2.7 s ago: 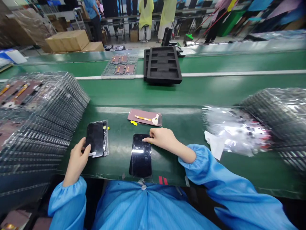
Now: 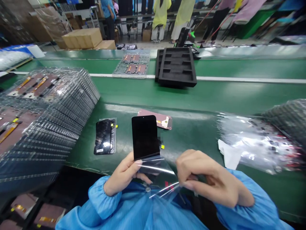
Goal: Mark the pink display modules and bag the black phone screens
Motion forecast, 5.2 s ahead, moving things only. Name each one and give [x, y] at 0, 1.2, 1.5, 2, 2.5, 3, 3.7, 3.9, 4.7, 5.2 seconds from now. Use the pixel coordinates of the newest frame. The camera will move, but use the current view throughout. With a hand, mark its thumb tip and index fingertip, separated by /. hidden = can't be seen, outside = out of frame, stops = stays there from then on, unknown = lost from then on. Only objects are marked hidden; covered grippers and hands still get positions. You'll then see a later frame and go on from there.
black phone screen: [146, 142] [158, 155] [161, 156] [164, 158] [143, 145] [135, 141] [133, 143] [133, 141] [112, 138] [103, 137]
left hand: [142, 162]/[148, 153] [154, 158]/[155, 151] [153, 159]/[158, 155] [154, 161]/[160, 155] [142, 151]/[146, 145] [135, 148]/[137, 137] [133, 148]/[134, 137] [135, 149]/[134, 138] unknown
right hand: [183, 183]/[187, 193] [146, 141]/[151, 147] [145, 126]/[152, 132] [149, 126]/[154, 132] [149, 162]/[148, 156] [144, 186]/[142, 184] [143, 177]/[140, 179] [144, 169]/[139, 169] [180, 148]/[179, 152] [172, 142]/[174, 146]

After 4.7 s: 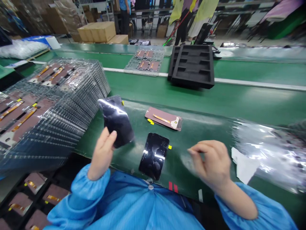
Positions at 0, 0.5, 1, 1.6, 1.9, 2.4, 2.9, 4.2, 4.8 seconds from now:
black phone screen: [120, 130] [112, 128] [112, 128] [112, 128] [112, 128] [112, 128] [112, 128] hidden hidden
black phone screen: [154, 156] [154, 156] [156, 154] [163, 141] [153, 136] [158, 143] [159, 143] hidden [110, 128]
right hand: [191, 149]/[190, 152] [181, 142]/[182, 147] [168, 140]/[173, 147] [161, 159]/[160, 162] [182, 195]/[184, 199] [203, 164]/[205, 168] [202, 159]/[203, 164] [168, 132]/[173, 137] [162, 138]/[169, 144]

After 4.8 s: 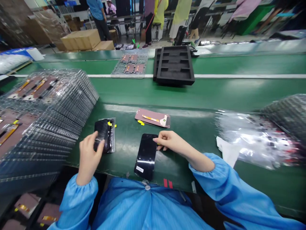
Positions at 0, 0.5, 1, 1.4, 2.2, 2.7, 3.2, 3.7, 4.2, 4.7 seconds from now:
black phone screen: [146, 157] [149, 155] [150, 150] [152, 147] [141, 138] [142, 142] [164, 158] [163, 157] [95, 126] [98, 136]
left hand: [104, 142]/[100, 133] [142, 158]/[145, 155] [136, 151]/[137, 151] [138, 153]/[143, 146] [139, 156]/[140, 155] [139, 162]/[143, 159] [152, 161]/[157, 165] [150, 160]/[153, 167] [95, 138]/[92, 127] [97, 142]/[92, 134]
right hand: [152, 139]/[160, 144] [155, 135]/[161, 139] [155, 138]/[163, 140] [161, 132]/[164, 135] [169, 187]/[171, 188] [183, 154]/[176, 157] [153, 131]/[154, 143] [157, 127]/[159, 137] [156, 141]/[164, 149] [152, 142]/[156, 146]

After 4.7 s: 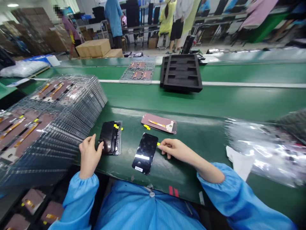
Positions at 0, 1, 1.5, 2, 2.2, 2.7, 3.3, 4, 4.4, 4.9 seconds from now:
black phone screen: [145, 153] [148, 154] [150, 144] [147, 141] [148, 141] [148, 140] [146, 139] [161, 150] [165, 156] [141, 142]
left hand: [105, 142]/[101, 135] [143, 162]/[136, 143] [152, 163]/[152, 161] [150, 157]/[152, 156] [150, 161]/[151, 161] [149, 158]/[151, 164] [146, 162]/[149, 161] [150, 158]/[160, 162] [152, 160]/[161, 168] [129, 163]/[133, 147]
right hand: [158, 146]/[162, 151] [157, 139]/[159, 136] [164, 131]/[169, 140] [153, 201]/[152, 201] [169, 137]/[170, 130] [151, 197]/[155, 197] [188, 170]/[183, 175] [174, 154]/[183, 167] [163, 130]/[175, 141] [143, 144]/[146, 157]

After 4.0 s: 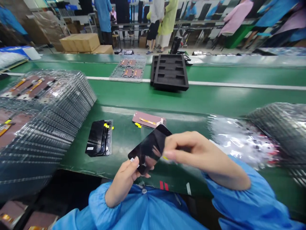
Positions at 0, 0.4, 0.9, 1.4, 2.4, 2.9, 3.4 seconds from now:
black phone screen: [150, 149] [153, 154] [137, 138] [84, 137] [84, 140] [95, 141] [94, 141]
left hand: [140, 157]/[150, 160] [142, 159]/[151, 166] [119, 163]/[123, 148] [78, 160]/[76, 146] [85, 148]/[80, 139] [101, 151]/[90, 143] [100, 154]/[91, 142]
right hand: [162, 152]/[171, 164] [151, 128]/[164, 139] [132, 144]/[136, 157] [94, 146]/[100, 150] [87, 142]/[92, 143] [103, 143]/[103, 141] [102, 141]/[102, 134]

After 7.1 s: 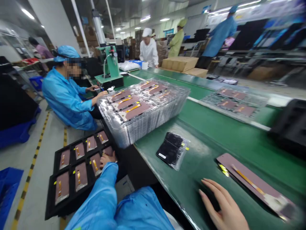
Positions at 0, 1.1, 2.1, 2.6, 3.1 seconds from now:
pink display module with orange flex cable: [109, 155] [165, 136] [218, 150] hidden hidden
left hand: [112, 152]/[108, 152] [163, 139]/[164, 134] unknown
right hand: [202, 193]/[201, 182] [180, 132]/[180, 129] [201, 162]/[210, 146] unknown

